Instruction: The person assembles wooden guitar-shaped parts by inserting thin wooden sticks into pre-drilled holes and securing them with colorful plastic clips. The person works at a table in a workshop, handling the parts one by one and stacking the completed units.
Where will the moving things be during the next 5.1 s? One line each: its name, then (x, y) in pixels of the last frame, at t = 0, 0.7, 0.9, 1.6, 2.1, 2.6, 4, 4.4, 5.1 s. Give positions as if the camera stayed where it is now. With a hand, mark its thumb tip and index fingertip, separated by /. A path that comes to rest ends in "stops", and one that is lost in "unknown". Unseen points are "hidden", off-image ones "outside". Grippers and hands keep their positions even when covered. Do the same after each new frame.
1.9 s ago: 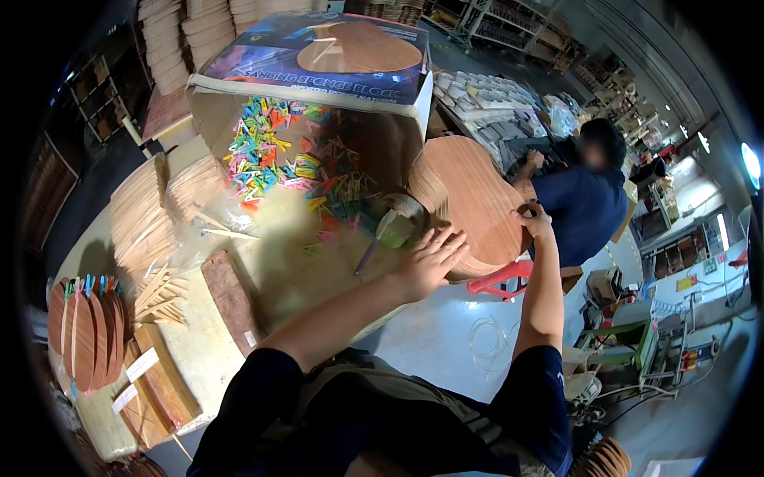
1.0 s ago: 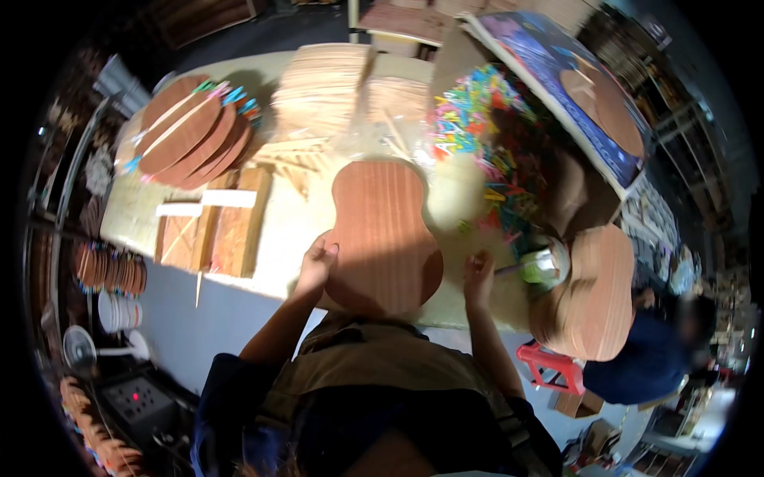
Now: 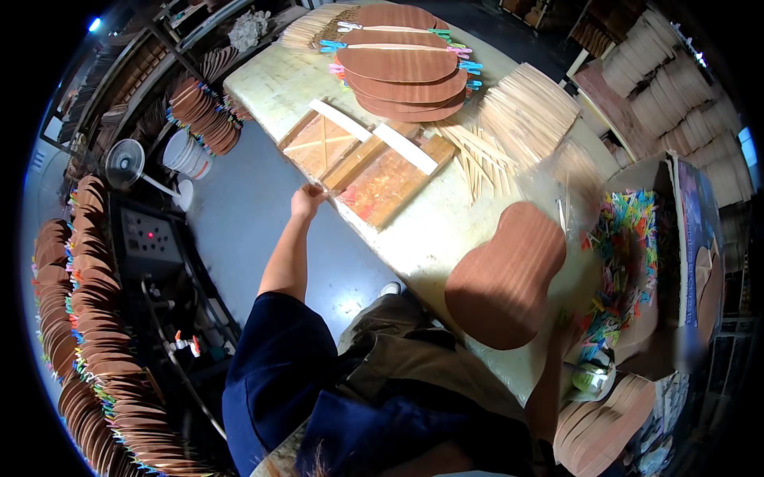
long thin wooden stick: (325, 191) (364, 284) (372, 303) (372, 303) (372, 303) (374, 296) (330, 356) (348, 344) (351, 334)
lime green plastic clip: hidden hidden hidden (520, 264) (405, 333) (454, 365) (508, 346) hidden hidden
left hand: (326, 195)/(319, 192) (302, 217)/(299, 221) (299, 227)/(299, 228) (306, 372)/(307, 375) (346, 339)/(344, 338) (376, 305)/(371, 305) (325, 355)/(326, 357) (350, 349)/(353, 347) (360, 340)/(362, 339)
right hand: (561, 319)/(576, 311) (565, 327)/(573, 322) (567, 334)/(575, 326) (523, 276)/(513, 261) (409, 338)/(405, 334) (459, 366)/(456, 365) (493, 346)/(516, 336) (416, 339)/(417, 342) (370, 332)/(368, 323)

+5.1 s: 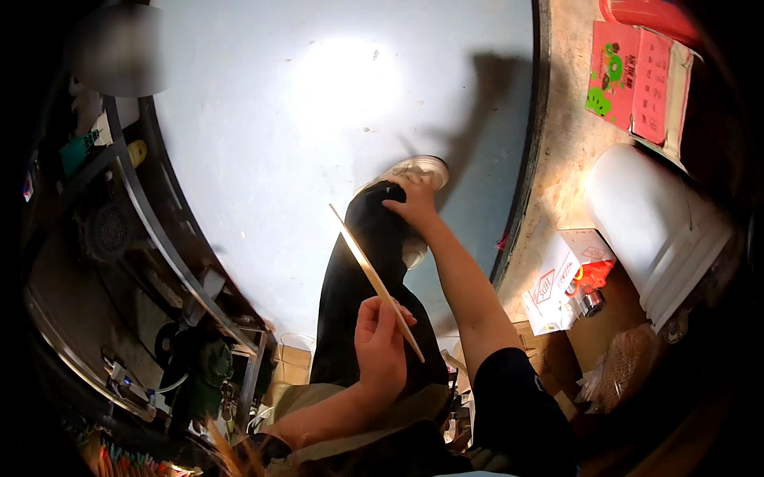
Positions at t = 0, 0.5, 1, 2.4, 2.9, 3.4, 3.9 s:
long thin wooden stick: (377, 283) (392, 272) (404, 271) (420, 289) (421, 291) (421, 294) (427, 297)
left hand: (387, 304)/(392, 303) (400, 300)/(404, 298) (406, 299)/(415, 300) (419, 314)/(425, 314) (420, 314)/(426, 315) (418, 315)/(424, 316) (425, 325)/(431, 322)
right hand: (386, 203)/(392, 181) (385, 195)/(389, 187) (412, 158)/(409, 165) (419, 228)/(413, 242) (396, 188)/(400, 171) (437, 179)/(426, 188) (377, 230)/(379, 228)

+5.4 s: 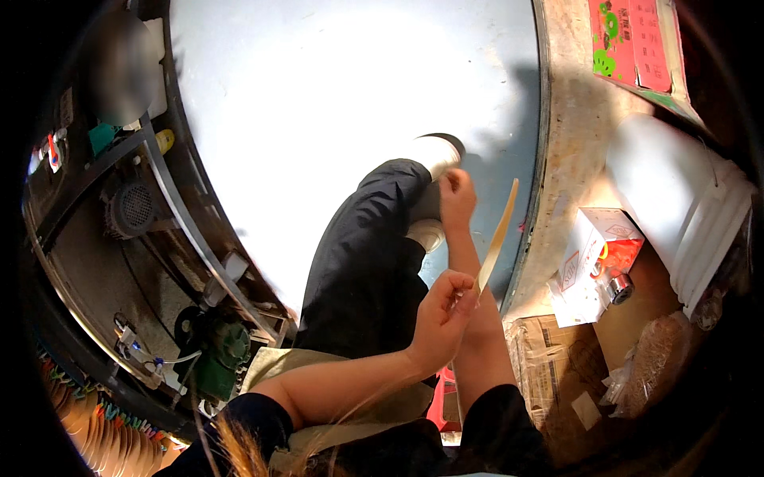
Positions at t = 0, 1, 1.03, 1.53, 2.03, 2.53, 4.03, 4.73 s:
long thin wooden stick: (492, 254) (490, 238) (489, 236) (483, 227) (481, 225) (478, 221) hidden hidden
left hand: (472, 295)/(474, 292) (462, 280)/(460, 274) (461, 279)/(459, 273) (456, 273)/(456, 267) (456, 271)/(458, 266) (457, 267)/(455, 263) unknown
right hand: (443, 176)/(449, 177) (419, 150)/(411, 138) (418, 150)/(410, 138) (401, 167)/(401, 131) (399, 168)/(404, 135) (396, 169)/(396, 135) outside outside

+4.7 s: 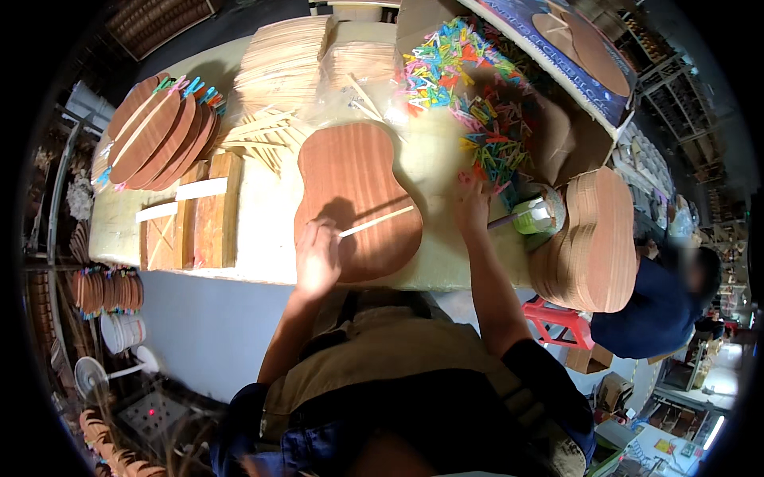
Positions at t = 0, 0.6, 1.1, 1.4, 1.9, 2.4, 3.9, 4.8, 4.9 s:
pink plastic clip: (463, 178) (445, 189) (438, 211) (433, 221) (431, 217) stops
left hand: (334, 239)/(335, 237) (341, 229)/(340, 227) (351, 230)/(350, 227) (352, 227)/(348, 227) (348, 231)/(351, 226) (349, 234)/(354, 224) (346, 237)/(354, 224) (350, 231)/(353, 227) (352, 230)/(353, 226)
right hand: (461, 195)/(471, 188) (453, 197)/(456, 186) (449, 214)/(443, 215) (446, 220)/(442, 222) (444, 215)/(440, 217) (445, 214)/(440, 217) (442, 213)/(439, 215) (404, 160)/(396, 151) (375, 169)/(363, 163)

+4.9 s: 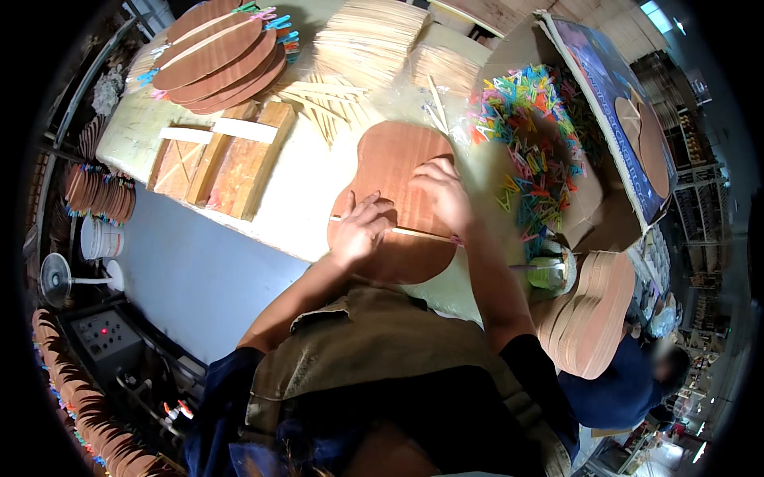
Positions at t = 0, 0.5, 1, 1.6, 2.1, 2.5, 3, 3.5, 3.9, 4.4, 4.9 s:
orange plastic clip: (437, 181) (380, 197) (329, 213) (321, 215) stops
short thin wooden stick: hidden hidden hidden hidden hidden (231, 140) (400, 168) (404, 183) (401, 183) (393, 184) (379, 184)
lime green plastic clip: hidden hidden hidden hidden hidden hidden (481, 217) (450, 194) stops
yellow plastic clip: hidden hidden hidden hidden (491, 196) (491, 196) (491, 196) (491, 196) (489, 188) (388, 152) (341, 173)
left hand: (384, 230)/(387, 227) (385, 232)/(390, 225) (388, 233)/(391, 225) (375, 224)/(388, 214) (233, 157)/(234, 156) (236, 138)/(237, 141) (384, 170)/(385, 168) (402, 189)/(404, 187) (404, 187)/(405, 188) (402, 187)/(406, 186) (408, 189)/(411, 180)
right hand: (430, 181)/(421, 172) (354, 175)/(360, 172) (313, 210)/(315, 208) (436, 140)/(443, 128) (494, 214)/(501, 211) (483, 230)/(489, 222) (478, 212)/(478, 211) (456, 193)/(449, 196) (481, 195)/(485, 182) (384, 136)/(379, 135) (327, 171)/(329, 172)

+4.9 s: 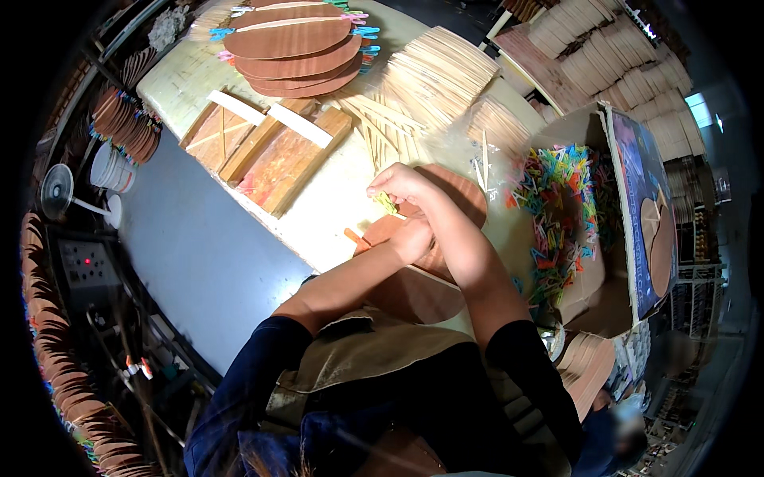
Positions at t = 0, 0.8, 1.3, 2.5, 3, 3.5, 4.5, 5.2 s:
guitar-shaped wooden panel: (424, 242) (424, 242) (424, 242) (298, 15) (307, 19) stops
long thin wooden stick: (413, 267) (413, 267) (413, 267) (299, 19) stops
pink plastic clip: (473, 298) (473, 298) hidden (369, 23) (362, 24) stops
orange plastic clip: (355, 237) (355, 237) (355, 237) (229, 21) (237, 26) stops
short thin wooden stick: (418, 224) hidden hidden outside outside stops
lime green plastic clip: (478, 254) (478, 254) (478, 254) (350, 1) stops
yellow plastic clip: (384, 202) (379, 211) (384, 210) outside outside stops
guitar-shaped wooden panel: (593, 376) (593, 376) (593, 376) (593, 376) (593, 376) (570, 388) (431, 258) (418, 246)
left hand: (439, 235)/(445, 227) (435, 236)/(445, 228) (437, 232)/(444, 227) (236, 35)/(232, 31) (458, 191)/(478, 160) (514, 406)/(545, 408) (379, 225)/(389, 206) (348, 205)/(341, 181)
right hand: (368, 193)/(369, 194) (383, 204)/(385, 192) (389, 217)/(393, 204) (495, 330)/(499, 324) (586, 433)/(593, 440) (564, 417)/(563, 423) (514, 278)/(538, 289) (483, 274)/(493, 267)

